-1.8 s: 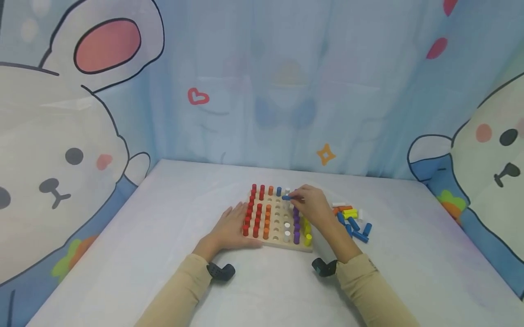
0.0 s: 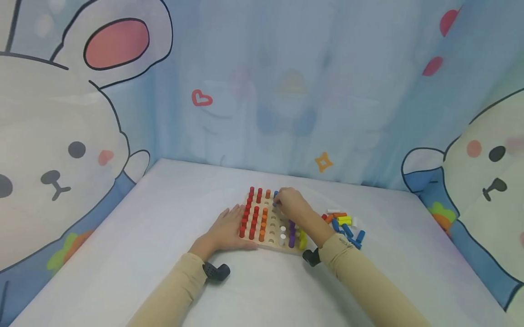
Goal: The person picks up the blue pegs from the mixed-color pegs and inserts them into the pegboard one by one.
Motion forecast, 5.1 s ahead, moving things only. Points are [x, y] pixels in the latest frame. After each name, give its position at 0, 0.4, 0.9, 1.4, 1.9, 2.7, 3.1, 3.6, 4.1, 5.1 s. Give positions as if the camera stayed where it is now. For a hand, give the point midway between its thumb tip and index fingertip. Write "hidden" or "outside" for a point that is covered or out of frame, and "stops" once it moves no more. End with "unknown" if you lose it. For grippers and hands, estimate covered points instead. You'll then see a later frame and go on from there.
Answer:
right hand: [290, 202] [287, 199] [289, 198] [289, 198] [288, 195] [336, 184] [351, 187] [350, 211] [347, 223] [345, 225]

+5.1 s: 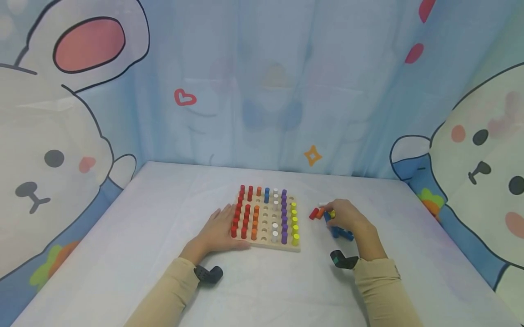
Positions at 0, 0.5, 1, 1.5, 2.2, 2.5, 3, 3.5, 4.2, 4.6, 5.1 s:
blue wooden peg: [327, 217] [327, 217] [326, 217] [326, 217] [325, 217] [324, 216] [322, 213] [317, 210] [312, 208] [309, 207] [303, 202]
right hand: [337, 217] [337, 216] [336, 217] [336, 219] [334, 221] [333, 219] [331, 214] [326, 209] [325, 209] [323, 204] [319, 198]

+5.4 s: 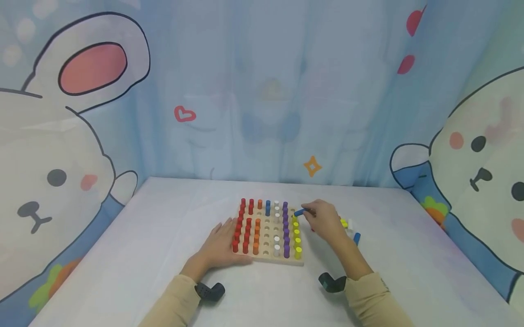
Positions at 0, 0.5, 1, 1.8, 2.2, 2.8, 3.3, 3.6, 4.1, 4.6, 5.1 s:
blue wooden peg: [300, 213] [290, 209] [281, 211] [272, 214] [270, 216] stops
right hand: [316, 208] [306, 206] [296, 208] [287, 212] [284, 215] [283, 217] [282, 217] [281, 218] [279, 221] [280, 222] [278, 218]

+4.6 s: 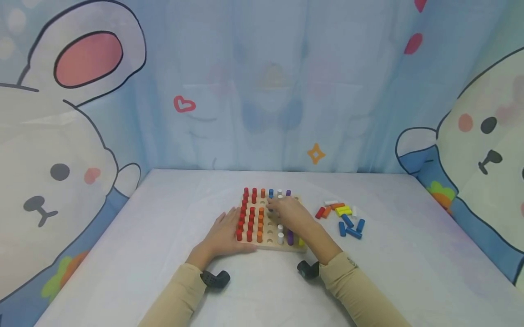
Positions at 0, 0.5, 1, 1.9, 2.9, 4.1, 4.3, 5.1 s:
right hand: [283, 210] [282, 206] [287, 203] [327, 184] [373, 178] [377, 202] [378, 209] [374, 219]

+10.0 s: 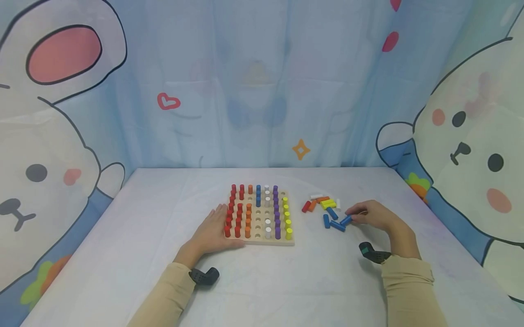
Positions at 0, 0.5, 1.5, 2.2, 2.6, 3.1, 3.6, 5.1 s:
blue wooden peg: [346, 221] [346, 222] [345, 221] [343, 218] [338, 216] [334, 213] [329, 209] [309, 202]
right hand: [360, 215] [359, 216] [358, 216] [355, 213] [351, 211] [347, 209] [343, 205] [326, 198]

